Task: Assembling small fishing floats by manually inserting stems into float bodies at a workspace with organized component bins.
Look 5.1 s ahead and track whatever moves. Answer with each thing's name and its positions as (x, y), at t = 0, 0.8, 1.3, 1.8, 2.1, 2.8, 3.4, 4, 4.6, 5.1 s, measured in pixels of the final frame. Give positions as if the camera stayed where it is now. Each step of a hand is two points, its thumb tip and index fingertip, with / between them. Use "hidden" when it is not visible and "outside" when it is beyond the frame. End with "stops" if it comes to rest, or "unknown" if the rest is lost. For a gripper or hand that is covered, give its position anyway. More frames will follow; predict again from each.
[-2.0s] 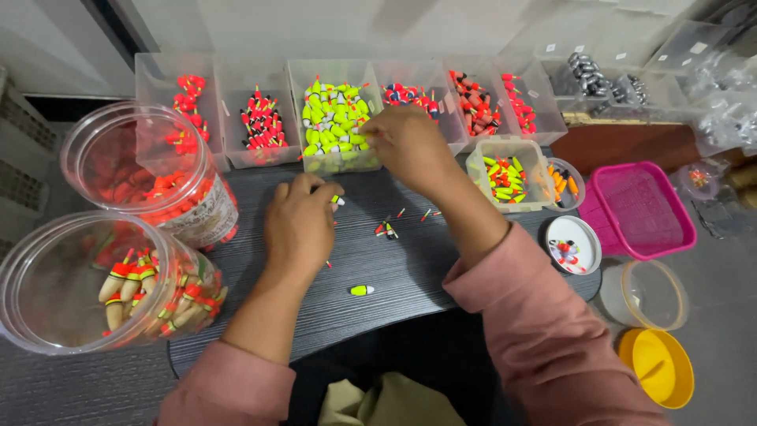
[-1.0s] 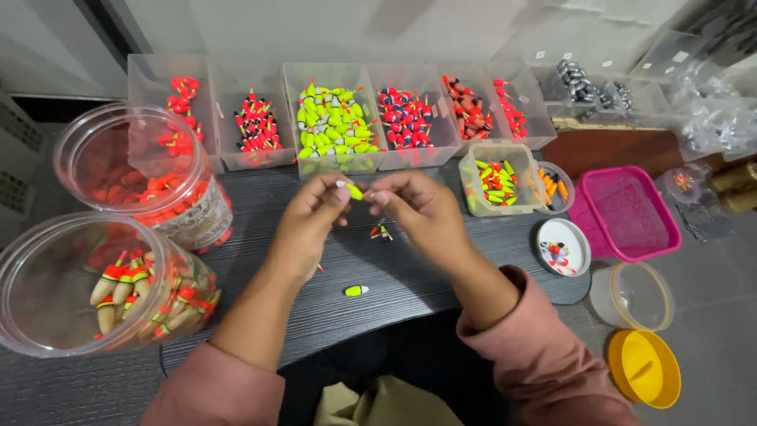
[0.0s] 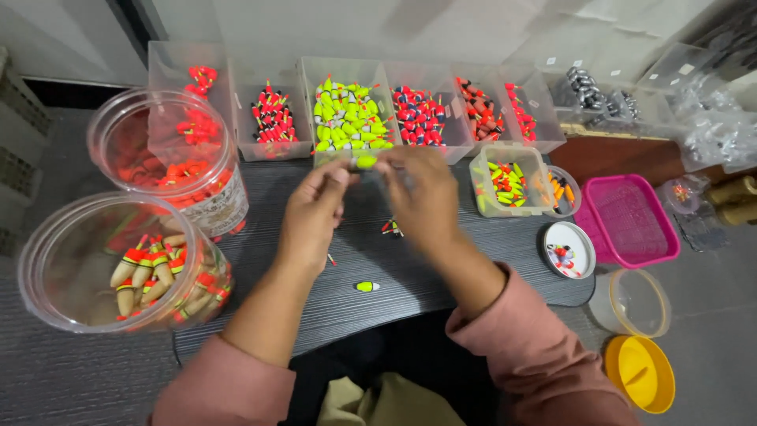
yellow and white float body: (367, 286) (367, 286) (367, 286) (404, 252) (402, 218) (378, 200) (392, 211) (385, 213) hidden hidden
left hand: (342, 175)/(350, 164) (340, 184)/(340, 175) (345, 190)/(348, 182) (373, 209)/(376, 194) (395, 214)/(400, 207) (381, 210)/(384, 191) (392, 220)/(391, 205) (384, 221)/(387, 207) (318, 173)/(313, 158) (328, 178)/(328, 168)
right hand: (380, 165)/(380, 160) (435, 139)/(424, 132) (389, 297)/(389, 272) (404, 259)/(406, 247) (404, 227)/(408, 213) (427, 213)/(434, 212) (410, 199)/(408, 192) (395, 213)/(399, 208) (376, 141)/(383, 138) (395, 238)/(403, 229)

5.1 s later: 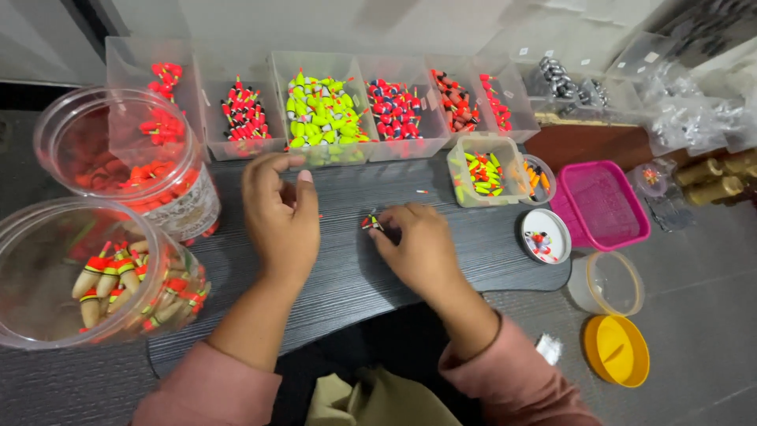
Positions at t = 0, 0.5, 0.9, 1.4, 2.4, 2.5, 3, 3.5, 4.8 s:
white round lid with small floats: (545, 235) (545, 235) (545, 235) (545, 235) (545, 235) (545, 235) (545, 235) (548, 239) (436, 191)
bunch of loose float stems: hidden (368, 219) (368, 219) (368, 219) (405, 206) (405, 203) hidden hidden hidden
left hand: (301, 176)/(299, 165) (302, 178)/(304, 169) (302, 180)/(311, 169) (348, 254)/(307, 220) (370, 180)/(378, 167) (355, 185)/(364, 174) (373, 210)/(371, 195) (443, 233)/(437, 199) (396, 224)/(374, 187)
right hand: (374, 233)/(382, 224) (489, 218)/(494, 215) (562, 236)/(564, 235) (415, 255)/(438, 207) (406, 196)/(410, 171) (383, 230)/(393, 172) (383, 197)/(394, 188) (545, 245)/(563, 235) (450, 151)/(461, 134)

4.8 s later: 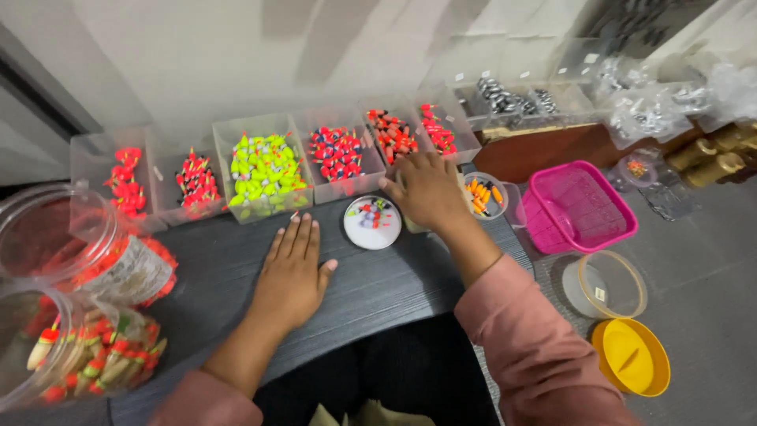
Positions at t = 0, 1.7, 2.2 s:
left hand: (335, 258)/(316, 226) outside (214, 397)/(180, 363)
right hand: (381, 183)/(395, 165) (473, 216)/(481, 177) (419, 243)/(421, 207)

